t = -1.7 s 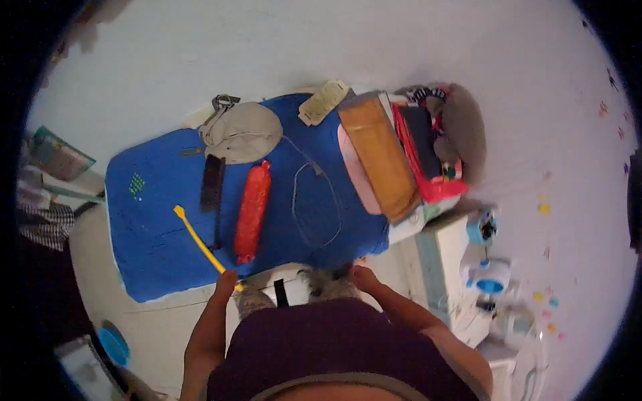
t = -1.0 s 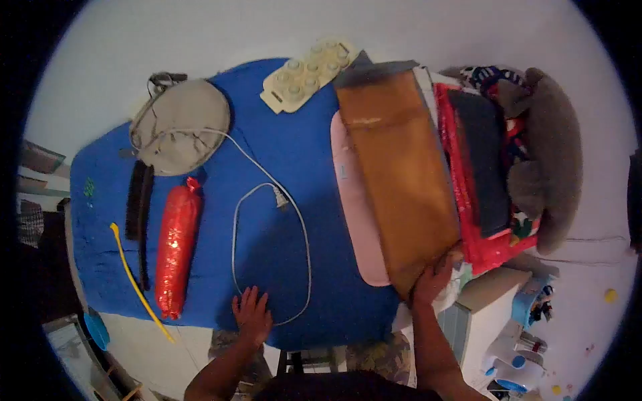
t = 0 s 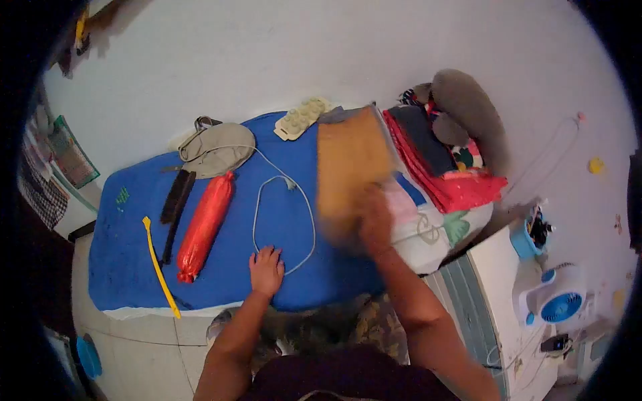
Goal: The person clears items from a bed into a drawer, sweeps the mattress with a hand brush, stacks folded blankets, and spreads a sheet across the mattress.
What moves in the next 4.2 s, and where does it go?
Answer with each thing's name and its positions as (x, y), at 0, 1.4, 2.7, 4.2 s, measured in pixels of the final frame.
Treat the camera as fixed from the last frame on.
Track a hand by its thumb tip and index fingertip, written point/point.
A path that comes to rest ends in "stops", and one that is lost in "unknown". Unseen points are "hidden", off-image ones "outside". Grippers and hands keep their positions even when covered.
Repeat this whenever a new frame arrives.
tan folded mat with grey trim: (353, 175) (286, 244) (318, 248) (318, 248)
pink pad with folded blue cloth: (401, 200) (401, 200) (401, 200) (378, 179)
dark hand brush: (176, 209) (176, 209) (179, 210) (406, 208)
left hand: (282, 263)/(277, 249) (259, 275)/(261, 273) (170, 255)/(165, 255) (341, 204)/(341, 208)
right hand: (364, 205)/(361, 200) (345, 268)/(342, 263) (341, 260)/(341, 254) (393, 226)/(410, 214)

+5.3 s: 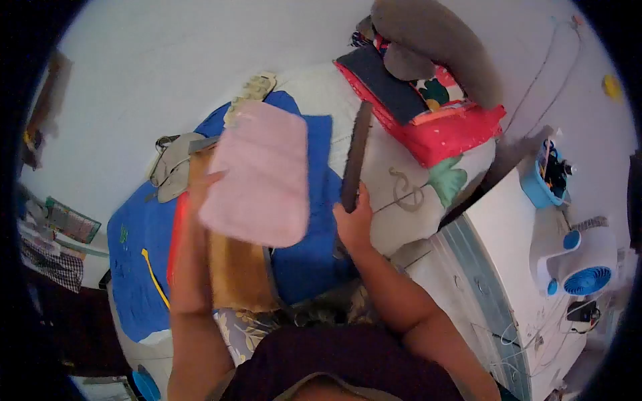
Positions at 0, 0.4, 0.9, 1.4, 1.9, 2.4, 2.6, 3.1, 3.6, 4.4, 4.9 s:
pink pad with folded blue cloth: (261, 175) (208, 226) (156, 191) stops
dark hand brush: (353, 170) (325, 185) (369, 180) (320, 198) (282, 232) (372, 139) (288, 164) (316, 118) (241, 170) (361, 189) (280, 141)
large blue blanket: (291, 256) (291, 256) (264, 232) (180, 249) (171, 249) (168, 235) stops
left hand: (222, 179)/(228, 172) (183, 238)/(176, 221) (347, 227)/(352, 220) (147, 290)/(145, 292) (160, 271)/(151, 260) (193, 255)/(179, 234) (187, 252)/(173, 234) (184, 246)/(172, 230) (177, 243)/(167, 228) stops
right hand: (341, 204)/(359, 181) (321, 218)/(338, 191) (352, 211)/(378, 187) (328, 227)/(342, 197) (332, 254)/(334, 237) (385, 155)/(387, 144) (318, 185)/(314, 173) (326, 133)/(328, 131) (293, 182)/(291, 175) (380, 235)/(382, 230) (316, 172)/(318, 155)

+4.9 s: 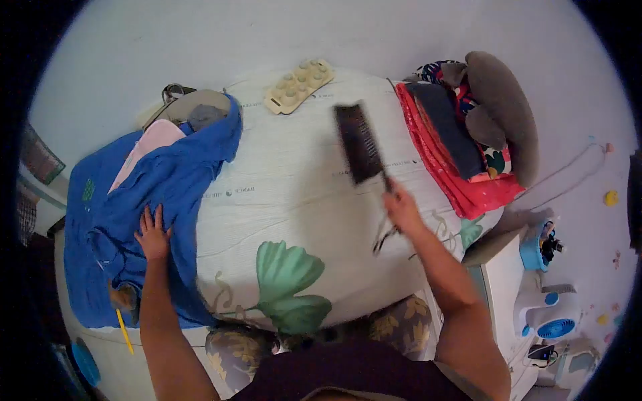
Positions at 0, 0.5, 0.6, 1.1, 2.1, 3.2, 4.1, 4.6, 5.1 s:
dark hand brush: (365, 155) (393, 112) (393, 111) (400, 103) (324, 120) (331, 111) (306, 88) (359, 94) (325, 93)
cream knobbed massager with black base: (299, 86) (299, 86) (299, 86) (306, 84) (366, 50) (381, 68) (400, 75) (395, 73) (395, 73)
left hand: (167, 230)/(156, 205) (217, 171)/(216, 153) (254, 124)/(249, 113) (289, 90)/(292, 94) (381, 28)/(368, 32) (373, 61)/(368, 50) (391, 81)/(393, 64) (215, 260)/(209, 238) (210, 278)/(203, 263)
right hand: (384, 200)/(386, 181) (389, 149)/(403, 136) (389, 147)/(403, 135) (395, 133)/(405, 125) (343, 148)/(338, 132) (356, 140)/(346, 129) (348, 148)/(340, 134) (350, 127)/(357, 117) (332, 125)/(336, 116)

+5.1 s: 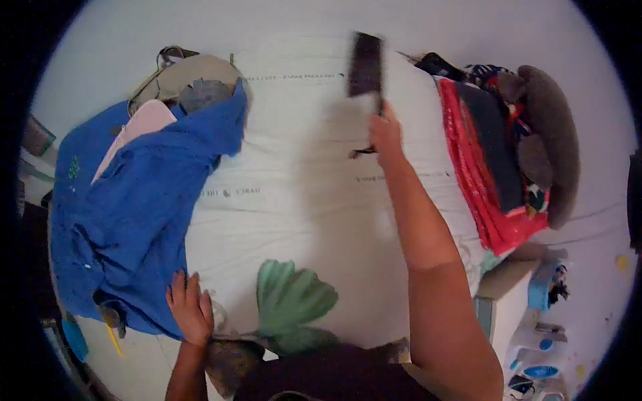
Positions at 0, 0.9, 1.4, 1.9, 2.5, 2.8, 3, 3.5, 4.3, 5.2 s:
dark hand brush: (368, 78) (294, 356) (337, 376) (399, 228) (351, 227) (410, 198) (396, 186) (393, 187) (395, 186) (363, 88)
large blue blanket: (140, 206) (140, 206) (140, 206) (116, 212) (129, 198) (129, 198) (129, 198) (131, 205) (120, 206) (99, 239)
left hand: (204, 297)/(195, 278) (201, 299)/(193, 285) (201, 298)/(195, 286) (154, 296)/(143, 279) (198, 273)/(188, 253) (266, 199)/(253, 173) (266, 172)/(247, 149) (263, 157)/(244, 139) (214, 170)/(202, 142) (156, 289)/(143, 274)
right hand: (371, 121)/(377, 108) (371, 364)/(361, 346) outside/(392, 383) (392, 261)/(389, 250) (382, 292)/(389, 272) (400, 255)/(408, 246) (396, 252)/(406, 242) (392, 252)/(403, 237) (395, 249)/(403, 237) (378, 135)/(376, 132)

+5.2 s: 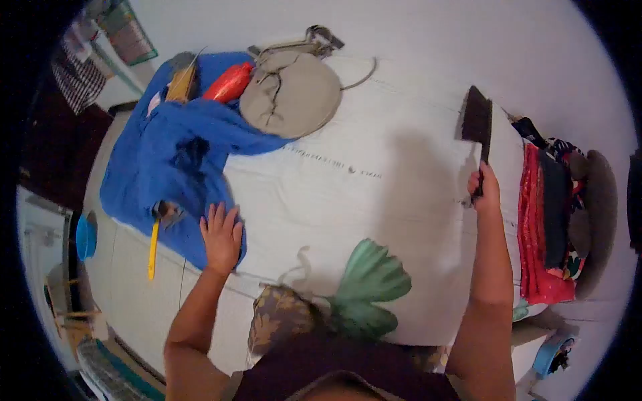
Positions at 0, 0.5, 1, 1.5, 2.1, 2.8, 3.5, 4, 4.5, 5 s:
dark hand brush: (478, 128) (382, 185) (296, 273) (306, 247) (418, 192) (421, 176) (377, 77) (361, 105) (375, 183) (468, 282)
large blue blanket: (176, 160) (176, 160) (166, 162) (151, 160) (168, 152) (182, 147) (169, 139) (161, 148) stops
round beige bag: (291, 94) (291, 94) (291, 94) (291, 94) (294, 89) (193, 78) (197, 67) stops
left hand: (237, 224)/(230, 206) (230, 226)/(211, 213) (142, 208)/(142, 210) (185, 209)/(180, 197) (273, 123)/(289, 101) (163, 113)/(151, 111) (173, 169)/(173, 155) (185, 209)/(179, 187) (177, 227)/(168, 211) (182, 267)/(177, 254)
right hand: (478, 169)/(476, 166) (416, 254)/(416, 231) (371, 324)/(366, 295) (364, 319)/(367, 291) (406, 260)/(419, 246) (416, 238)/(426, 223) (360, 104)/(361, 96) (352, 159)/(357, 138) (368, 261)/(368, 234) (444, 340)/(460, 317)

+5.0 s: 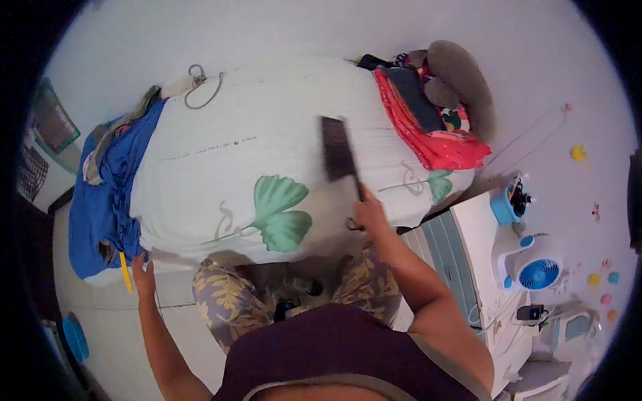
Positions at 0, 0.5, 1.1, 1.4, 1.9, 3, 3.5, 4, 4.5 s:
dark hand brush: (341, 158) (289, 231) (345, 190) (221, 216) (146, 195) stops
patterned pillow with grey plush cushion: (444, 90) (444, 90) (444, 90) (444, 90) (444, 90) (447, 98) (430, 98) (437, 98) (441, 99)
left hand: (149, 264)/(143, 255) (183, 235)/(179, 222) (321, 257)/(312, 235) (257, 239)/(249, 228) (234, 154)/(224, 140) (451, 99)/(441, 104) (427, 94)/(420, 98) (436, 101)/(434, 108) (442, 100)/(437, 106)
right hand: (354, 206)/(356, 187) (350, 281)/(342, 258) (369, 264)/(373, 242) (327, 286)/(318, 271) (358, 217)/(349, 209) (388, 192)/(381, 193) (381, 193)/(375, 188) (373, 194)/(367, 194) (377, 193)/(371, 194)

